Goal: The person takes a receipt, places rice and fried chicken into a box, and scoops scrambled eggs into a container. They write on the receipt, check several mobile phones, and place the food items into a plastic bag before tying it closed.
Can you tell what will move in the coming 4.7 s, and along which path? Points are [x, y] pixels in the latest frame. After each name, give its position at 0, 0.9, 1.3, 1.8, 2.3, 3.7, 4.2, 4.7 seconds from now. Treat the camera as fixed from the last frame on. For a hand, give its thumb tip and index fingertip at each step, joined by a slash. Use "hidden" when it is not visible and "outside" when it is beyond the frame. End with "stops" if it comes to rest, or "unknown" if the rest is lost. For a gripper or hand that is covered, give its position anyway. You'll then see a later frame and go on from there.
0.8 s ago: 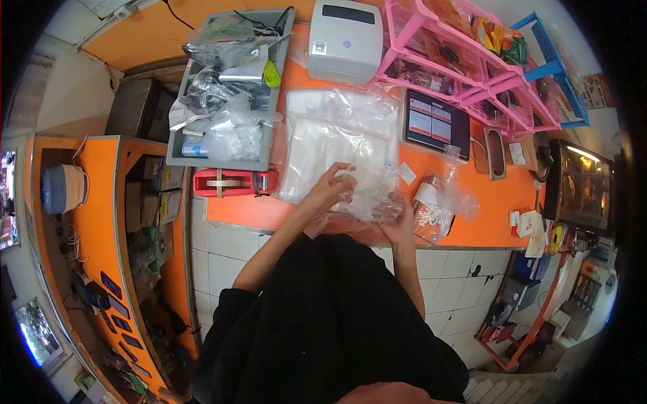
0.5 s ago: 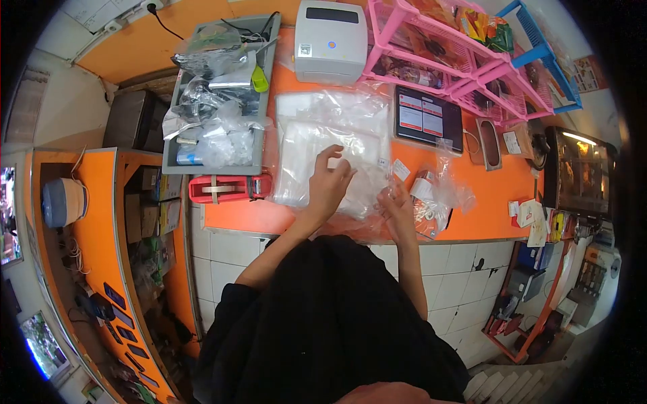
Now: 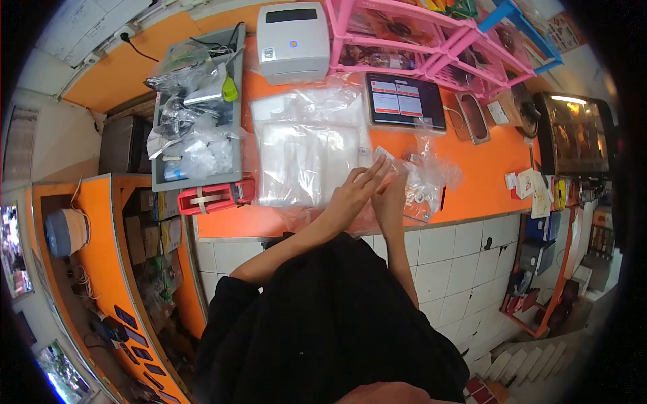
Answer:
small crumpled clear plastic bag: [400, 176] [454, 179] stops
large clear plastic bag: [306, 165] [306, 165] [306, 165] [317, 179] [295, 170] [305, 178] [275, 190] [268, 180]
thin black stick-like utensil: hidden hidden hidden hidden hidden [200, 49] [200, 48] [233, 45]
small clear plastic piece: hidden hidden hidden hidden hidden [314, 93] [307, 60] [299, 22]
left hand: [368, 194]/[389, 167] [293, 206]/[298, 193] [289, 201]/[286, 186] [294, 209]/[292, 197] [317, 168]/[298, 147] [293, 241]/[292, 225] [251, 222]/[256, 216] [243, 203]/[242, 185]
right hand: [372, 183]/[383, 173] [456, 184]/[455, 177] [314, 175]/[309, 169] [293, 169]/[293, 167] [272, 167]/[284, 171] [313, 85]/[308, 83] [230, 61]/[226, 55] [258, 34]/[261, 33]

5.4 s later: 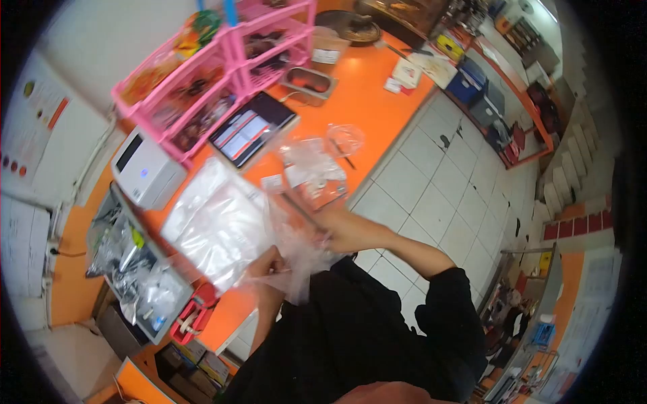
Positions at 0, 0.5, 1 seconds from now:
large clear plastic bag: [295, 258] [450, 156] [437, 86]
thin black stick-like utensil: [301, 212] [517, 145] [497, 47]
small clear plastic piece: [323, 247] [487, 175] [482, 63]
left hand: [285, 256]/[275, 269] [407, 141]/[404, 135] [423, 80]/[423, 76]
right hand: [314, 245]/[320, 234] [485, 173]/[496, 172] [485, 68]/[482, 63]

